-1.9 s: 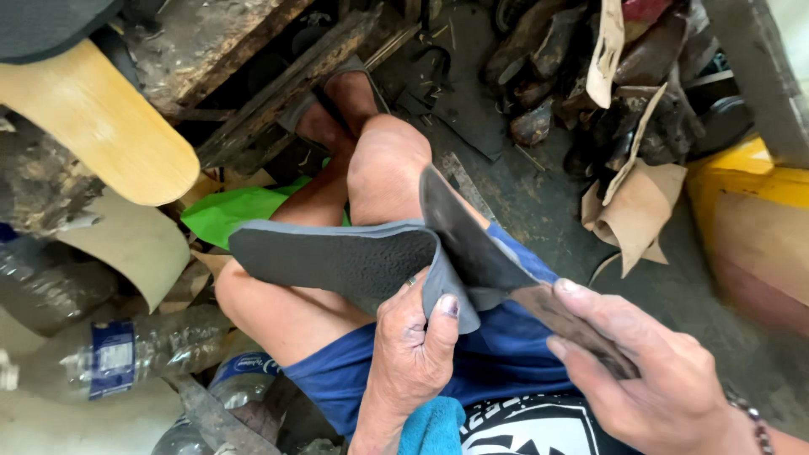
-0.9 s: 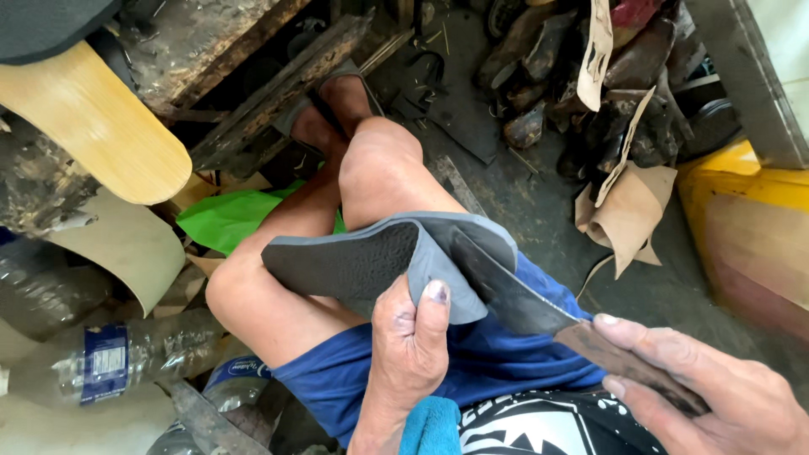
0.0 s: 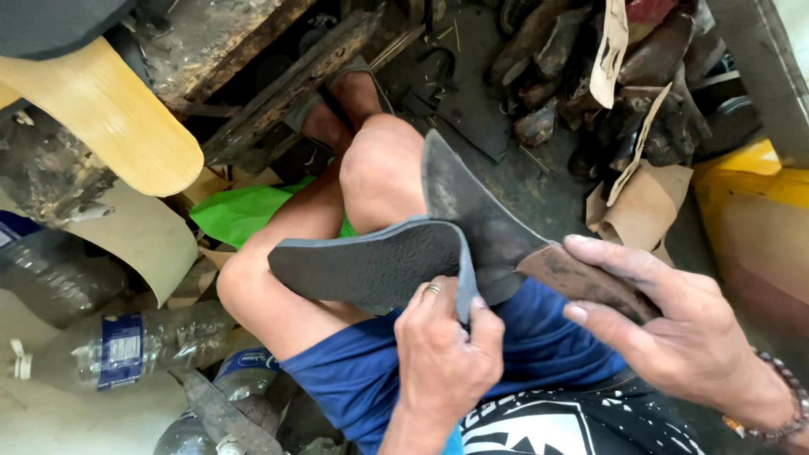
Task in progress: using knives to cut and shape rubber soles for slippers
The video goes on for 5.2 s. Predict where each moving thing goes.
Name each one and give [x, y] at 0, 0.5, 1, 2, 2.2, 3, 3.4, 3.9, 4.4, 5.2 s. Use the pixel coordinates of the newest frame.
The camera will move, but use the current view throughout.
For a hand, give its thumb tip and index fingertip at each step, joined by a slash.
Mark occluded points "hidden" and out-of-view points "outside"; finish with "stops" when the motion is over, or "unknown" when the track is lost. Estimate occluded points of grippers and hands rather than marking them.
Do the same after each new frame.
dark grey rubber sole with a split layer: [394, 263] [400, 260] [390, 252] [389, 255] [388, 253] [387, 260] [386, 259] [406, 304] [411, 316] [403, 308]
wide curved knife with a brown handle: [525, 250] [591, 336] [572, 320] [568, 317] [560, 334] [544, 268] [546, 310] [594, 374] [601, 382] [581, 369]
left hand: [480, 302]/[469, 302] [458, 299]/[446, 318] [454, 293]/[444, 307] [441, 298]/[442, 320] [440, 296]/[433, 319] [439, 302]/[444, 321] [441, 306]/[432, 324] [492, 307]/[438, 363] [457, 345]/[434, 372] [459, 344]/[442, 367]
right hand: [575, 319]/[577, 244] [645, 394]/[632, 318] [623, 376]/[615, 303] [621, 384]/[599, 291] [614, 394]/[604, 321] [592, 345]/[594, 260] [607, 375]/[593, 304] [647, 423]/[621, 365] [664, 430]/[630, 372] [644, 430]/[619, 359]

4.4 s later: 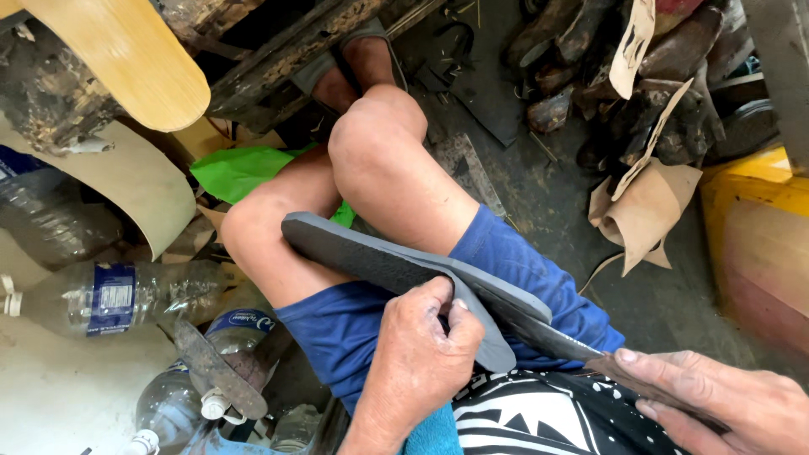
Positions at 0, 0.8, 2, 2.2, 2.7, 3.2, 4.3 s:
dark grey rubber sole with a split layer: [412, 276] [404, 268] [404, 261] [401, 263] [407, 268] [410, 261] [408, 256]
wide curved knife with a brown handle: [594, 360] [578, 343] [571, 336] [528, 299] [532, 290] [577, 341] [583, 344]
left hand: [455, 309]/[430, 332] [458, 308]/[438, 329] [449, 301]/[427, 320] [446, 306]/[428, 321] [477, 302]/[459, 328] [460, 293]/[436, 323] [450, 284]/[451, 307]
right hand: [652, 410]/[625, 352] [635, 406]/[617, 334] [631, 396]/[614, 321] [581, 363]/[570, 294] [570, 346]/[582, 290] [631, 401]/[627, 333] [640, 402]/[626, 329]

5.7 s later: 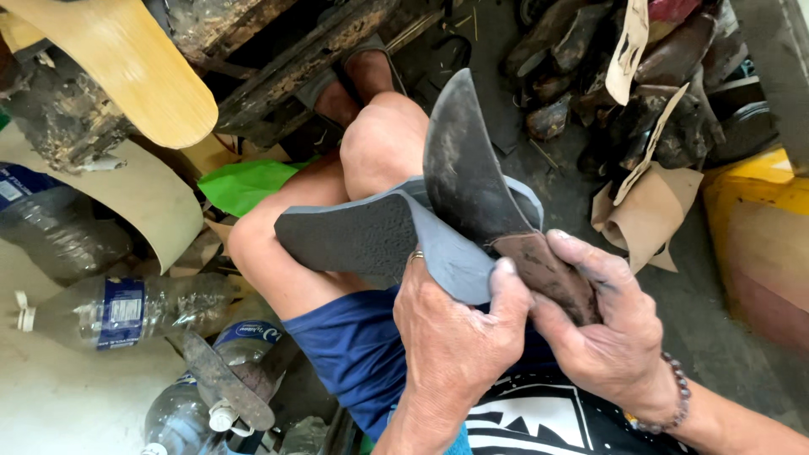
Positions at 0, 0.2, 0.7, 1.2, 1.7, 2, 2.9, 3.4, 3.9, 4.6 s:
dark grey rubber sole with a split layer: [398, 234] [398, 237] [402, 233] [396, 222] [400, 235] [405, 237] [393, 219] [399, 216] [390, 209] [394, 212]
wide curved knife with a brown handle: [506, 225] [531, 239] [571, 298] [515, 228] [527, 242] [538, 265] [518, 257] [574, 290] [508, 250] [549, 296]
left hand: [501, 267]/[461, 255] [468, 281]/[441, 279] [447, 277]/[445, 277] [439, 278]/[433, 279] [480, 277]/[463, 280] [468, 288]/[443, 306] [445, 269]/[432, 277] [446, 267]/[437, 276] [432, 257]/[430, 263] [427, 254]/[440, 230]
right hand: [530, 300]/[569, 239] [577, 319]/[591, 241] [620, 357]/[613, 278] [568, 299]/[550, 216] [584, 307]/[574, 227] [595, 339]/[587, 257] [559, 332]/[563, 259] [620, 356]/[615, 270] [544, 324]/[549, 255] [595, 365]/[587, 287]

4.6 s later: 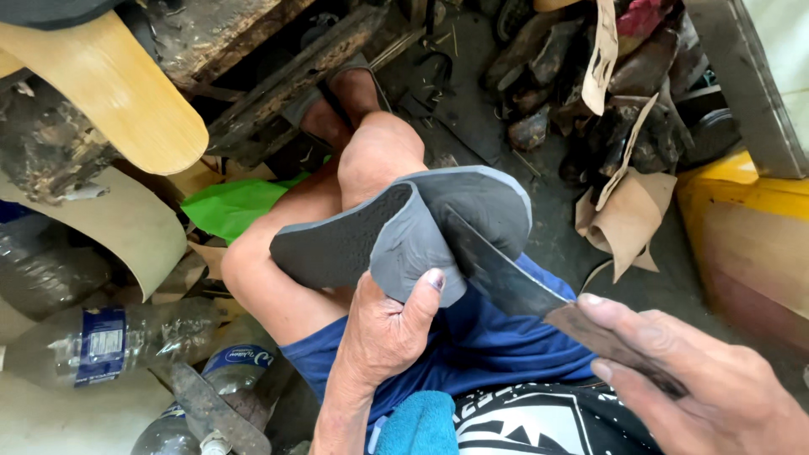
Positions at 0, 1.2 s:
wide curved knife with a brown handle: [554, 307] [544, 221]
left hand: [434, 273]/[444, 247] [475, 271]/[457, 280]
right hand: [602, 373]/[591, 297] [603, 281]/[572, 199]

